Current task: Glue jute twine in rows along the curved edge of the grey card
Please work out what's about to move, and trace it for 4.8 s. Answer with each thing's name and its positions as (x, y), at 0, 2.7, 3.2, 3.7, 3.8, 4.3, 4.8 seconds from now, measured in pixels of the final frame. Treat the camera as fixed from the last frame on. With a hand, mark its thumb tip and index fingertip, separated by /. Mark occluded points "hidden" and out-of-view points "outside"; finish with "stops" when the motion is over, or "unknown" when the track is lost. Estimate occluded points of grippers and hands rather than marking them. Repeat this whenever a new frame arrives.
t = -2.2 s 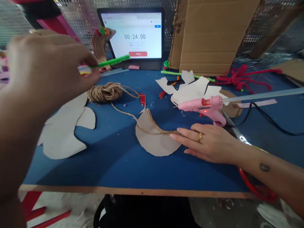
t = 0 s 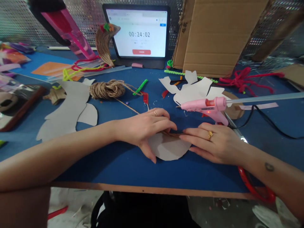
grey crescent card: (164, 146) (165, 153) (165, 154) (167, 156) (168, 156) (167, 148) (166, 141)
ball of jute twine: (107, 89) hidden hidden (103, 63) stops
jute twine strand: (131, 108) hidden hidden (74, 132) stops
right hand: (191, 147)/(182, 137) (192, 153)/(183, 141) (193, 152)/(183, 141) (192, 159)/(184, 141) (193, 167)/(184, 141) (204, 150)/(210, 143) unknown

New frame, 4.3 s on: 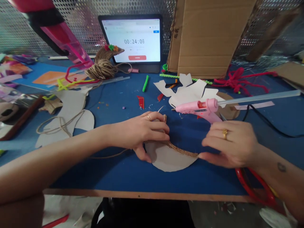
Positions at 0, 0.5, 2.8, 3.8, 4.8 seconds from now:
grey crescent card: (162, 151) (161, 145) (160, 137) (159, 140) (159, 140)
pink hot glue gun: (201, 108) hidden (190, 130) (185, 135) (185, 122)
jute twine strand: (109, 156) (109, 156) (143, 137) (141, 137) (140, 138)
left hand: (152, 162)/(169, 143) (149, 149)/(163, 142) (153, 160)/(162, 159) stops

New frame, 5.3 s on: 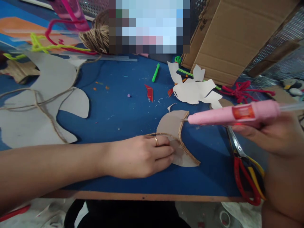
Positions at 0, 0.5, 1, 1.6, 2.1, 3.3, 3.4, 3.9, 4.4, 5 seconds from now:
grey crescent card: (171, 139) (173, 142) (174, 138) (175, 134) (175, 138) (178, 137) (178, 137) (179, 137) (183, 138) (183, 140)
pink hot glue gun: (220, 115) (227, 103) (235, 92) (241, 89) (243, 89) stops
jute twine strand: (154, 134) (172, 135) (76, 107) (90, 104) (100, 108) (124, 111) (124, 111) (128, 111) (143, 111) (141, 112)
left hand: (167, 163)/(173, 161) (165, 134)/(164, 134) (179, 124)/(171, 124) (180, 117)/(172, 118) (183, 127)/(176, 121) (186, 131)/(175, 124) (186, 130)/(175, 124) (185, 131)/(179, 126) (185, 134)/(187, 133) (185, 135)/(187, 133)

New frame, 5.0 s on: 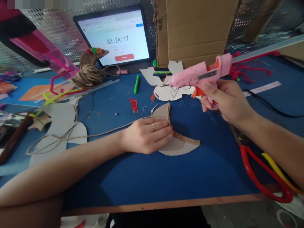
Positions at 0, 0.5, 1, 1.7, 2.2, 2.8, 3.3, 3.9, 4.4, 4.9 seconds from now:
grey crescent card: (169, 142) (167, 141) (161, 159) (161, 159) (161, 160) (157, 161) (156, 160) (151, 161) (150, 160) (148, 161)
pink hot glue gun: (207, 73) (208, 73) (206, 75) (186, 98) (182, 104) stops
jute twine strand: (116, 129) (76, 140) (107, 129) (105, 130) (106, 129) (105, 129) (105, 128) (101, 131) (101, 130) (131, 137)
white paper cutout: (175, 92) (175, 92) (175, 92) (173, 85) stops
left hand: (169, 137)/(173, 134) (169, 135)/(172, 129) (159, 152)/(163, 146) (161, 147)/(163, 146) (161, 147)/(164, 146) (161, 149)/(162, 148) (159, 146)/(162, 148) (151, 142)/(157, 144) (148, 140)/(157, 145) (140, 137)/(150, 138)
right hand: (203, 83)/(211, 102) (202, 84)/(211, 101) (202, 84)/(211, 102) (186, 109)/(192, 113) (190, 110)/(195, 96) (183, 175)/(176, 183) (176, 162)/(168, 151) (174, 160)/(162, 151) (172, 163)/(159, 147) (176, 159)/(164, 155)

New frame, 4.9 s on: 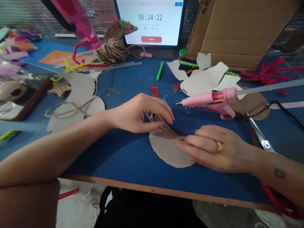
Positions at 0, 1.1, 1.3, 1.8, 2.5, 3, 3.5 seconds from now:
grey crescent card: (167, 148) (171, 152) (170, 151) (162, 146) (164, 153) stops
jute twine strand: (155, 122) (85, 115) (163, 120) (167, 115) (132, 114) stops
left hand: (164, 123)/(174, 127) (167, 131)/(175, 128) (167, 128)/(172, 112) (166, 124)/(171, 112) (171, 141)/(171, 146) (171, 140)/(171, 145) (170, 138)/(170, 144)
right hand: (193, 153)/(183, 146) (198, 142)/(188, 138) (199, 147)/(188, 145) (200, 174)/(186, 172) (198, 171)/(181, 166) stops

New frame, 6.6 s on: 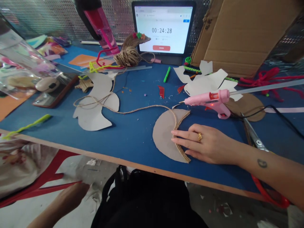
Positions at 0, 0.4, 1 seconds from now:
grey crescent card: (164, 136) (165, 135) (168, 129)
right hand: (188, 150)/(174, 140) (200, 137)/(193, 136) (219, 113)/(243, 113)

